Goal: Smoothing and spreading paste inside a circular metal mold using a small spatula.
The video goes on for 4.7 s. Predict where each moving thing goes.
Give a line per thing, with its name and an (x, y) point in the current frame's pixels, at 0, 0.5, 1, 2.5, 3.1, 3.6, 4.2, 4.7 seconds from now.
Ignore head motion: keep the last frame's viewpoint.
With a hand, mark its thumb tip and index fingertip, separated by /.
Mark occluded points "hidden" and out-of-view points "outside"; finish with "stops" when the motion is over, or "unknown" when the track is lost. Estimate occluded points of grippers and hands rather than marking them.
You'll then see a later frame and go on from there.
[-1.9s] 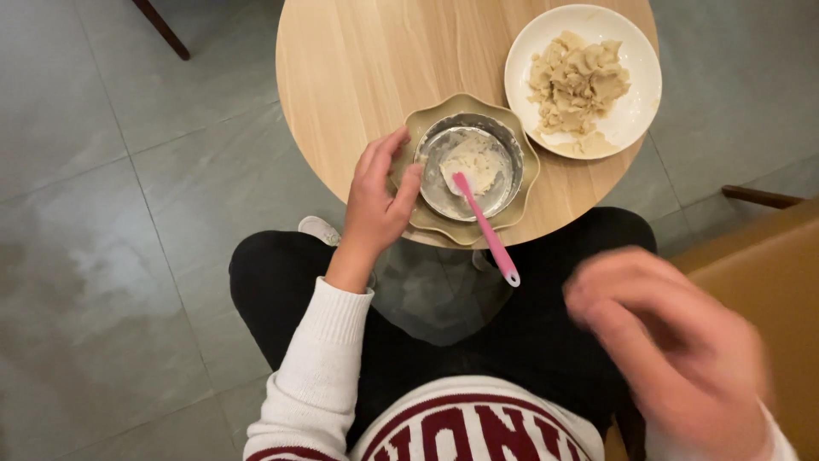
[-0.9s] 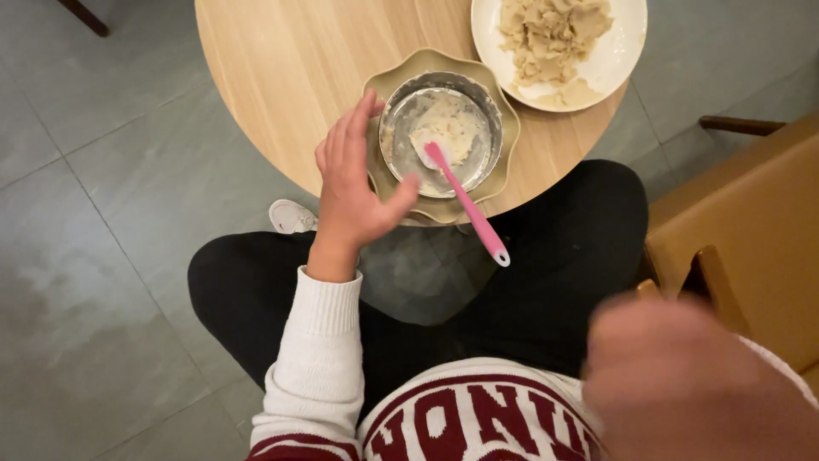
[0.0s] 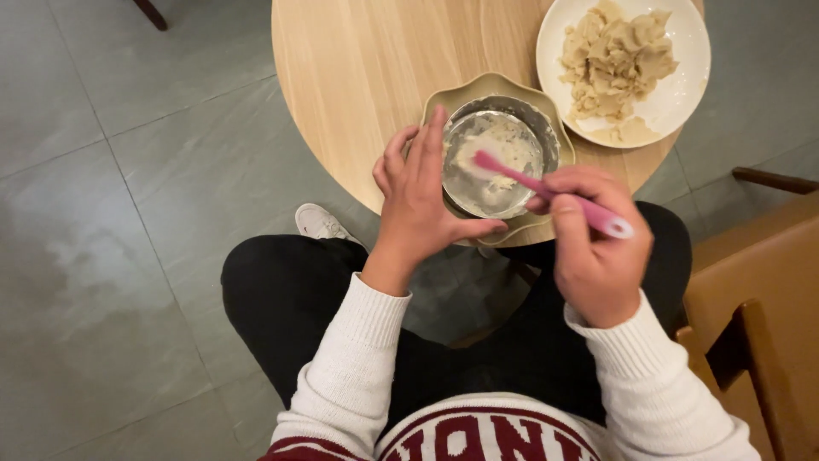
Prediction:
small pink silicone spatula: (543, 190) (492, 194) (550, 187) (521, 148) (529, 126) (589, 144) (517, 225) (505, 200)
right hand: (565, 194)/(550, 189) (504, 193)/(492, 199) (579, 176)/(557, 181) (546, 112)/(526, 141) (546, 86)/(531, 118) (622, 119)/(601, 137) (520, 232)/(518, 235) (505, 217)/(504, 218)

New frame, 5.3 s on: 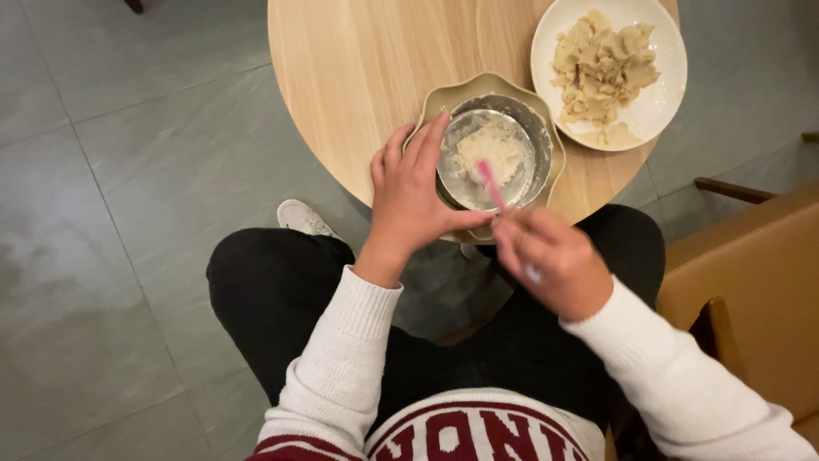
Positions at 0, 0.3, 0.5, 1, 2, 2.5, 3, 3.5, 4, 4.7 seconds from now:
small pink silicone spatula: (503, 211) (507, 220) (535, 196) (536, 211) (499, 195) (502, 183) (542, 198) (526, 233) (567, 178) (599, 156)
right hand: (501, 232)/(499, 232) (503, 236)/(502, 238) (527, 220)/(527, 225) (537, 215)/(530, 232) (498, 208)/(498, 214) (496, 204)/(494, 208) (536, 198)/(529, 197) (528, 238)/(529, 248) (592, 168)/(561, 197) (627, 142)/(608, 146)

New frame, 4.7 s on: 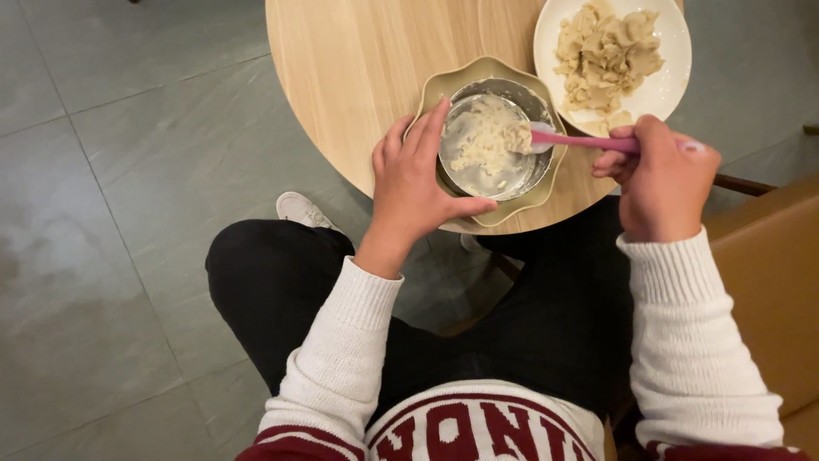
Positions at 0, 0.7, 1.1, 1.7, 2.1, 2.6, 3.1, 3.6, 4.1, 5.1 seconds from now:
small pink silicone spatula: (601, 143) (554, 147) (538, 178) (544, 196) (533, 168) (546, 198) (544, 210) (522, 171) (514, 198) (516, 163)
right hand: (630, 129)/(611, 133) (561, 166)/(548, 167) (535, 200)/(530, 201) (537, 201)/(526, 196) (533, 187)/(524, 184) (537, 204)/(528, 202) (539, 212)/(536, 212) (519, 186)/(513, 188) (520, 195)/(511, 197) (516, 175)/(511, 172)

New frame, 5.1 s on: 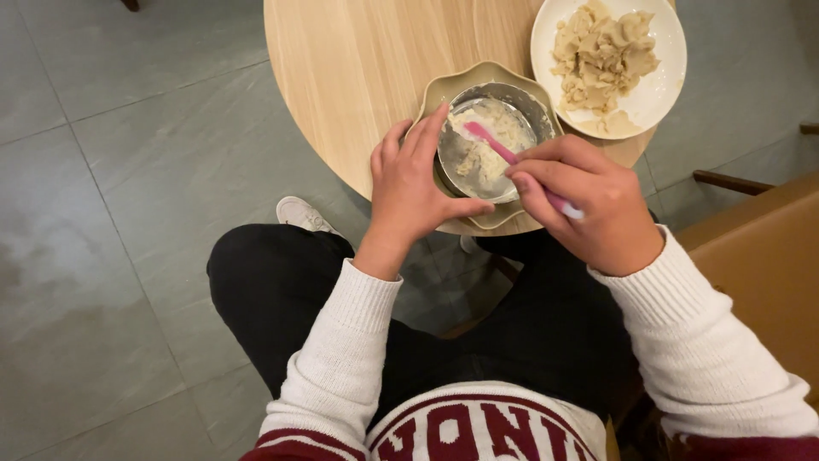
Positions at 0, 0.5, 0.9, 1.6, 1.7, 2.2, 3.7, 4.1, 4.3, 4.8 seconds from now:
small pink silicone spatula: (517, 164) (521, 167) (523, 170) (551, 169) (519, 190) (541, 206) (539, 173) (530, 171) (514, 201) (537, 160)
right hand: (517, 175)/(512, 173) (517, 179)/(514, 177) (523, 179)/(515, 178) (547, 188)/(541, 191) (518, 209)/(515, 210) (541, 208)/(535, 209) (536, 173)/(526, 177) (527, 192)/(528, 204) (523, 204)/(526, 216) (530, 178)/(529, 184)

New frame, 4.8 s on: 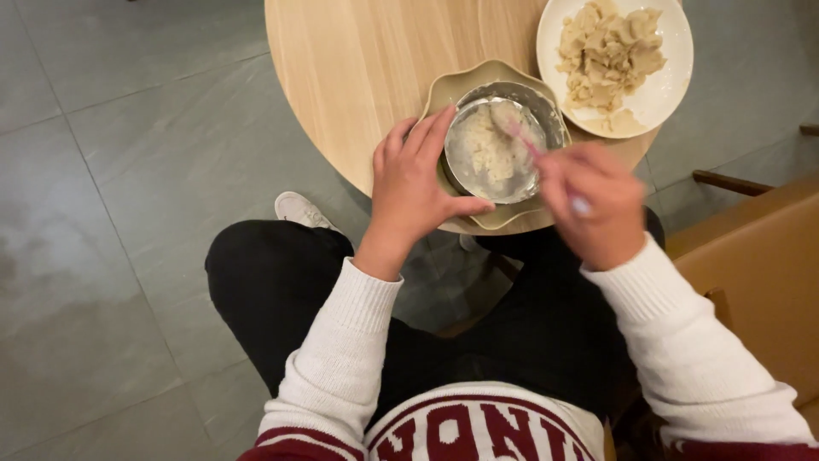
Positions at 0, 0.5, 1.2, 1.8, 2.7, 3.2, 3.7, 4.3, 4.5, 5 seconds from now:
small pink silicone spatula: (539, 159) (516, 209) (525, 162) (553, 175) (535, 216) (544, 166) (593, 183) (575, 226) (609, 239) (638, 150)
left hand: (489, 213)/(451, 109) (487, 215)/(449, 109) (486, 213)/(448, 111) (484, 211)/(449, 111) (491, 210)/(448, 112) (489, 208)/(449, 112) (492, 210)/(450, 113) (528, 207)/(472, 98) (524, 206)/(470, 98) (503, 210)/(469, 96)
right hand: (532, 177)/(530, 183) (518, 210)/(514, 214) (521, 178)/(516, 179) (549, 187)/(543, 189) (536, 223)/(533, 220) (549, 178)/(541, 177) (642, 174)/(626, 181) (590, 244)/(580, 243) (624, 259)/(615, 258) (655, 112)/(633, 150)

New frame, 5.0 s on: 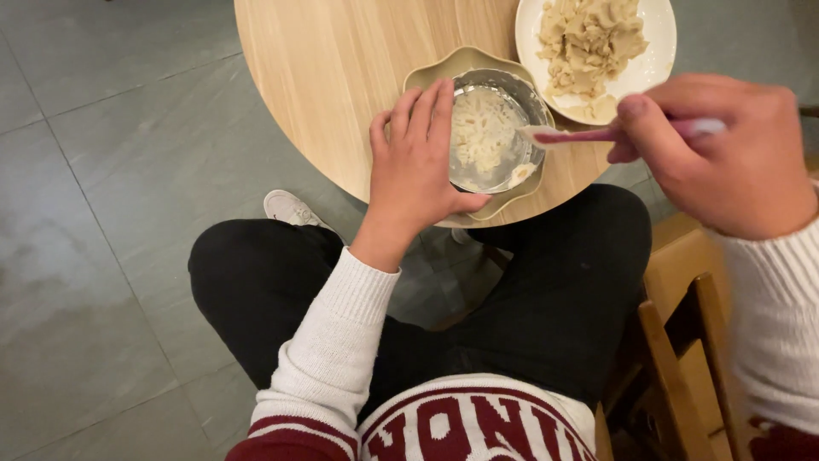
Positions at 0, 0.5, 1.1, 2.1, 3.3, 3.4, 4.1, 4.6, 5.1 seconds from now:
small pink silicone spatula: (614, 133) (581, 122) (523, 189) (537, 197) (531, 198) (510, 216) (524, 171) (500, 200) (523, 135)
right hand: (630, 93)/(610, 134) (621, 90)/(600, 116) (535, 211)/(526, 198) (542, 212)/(534, 213) (532, 210)/(526, 208) (522, 223)/(515, 220) (526, 189)/(513, 187) (507, 207)/(505, 202) (523, 149)/(515, 154)

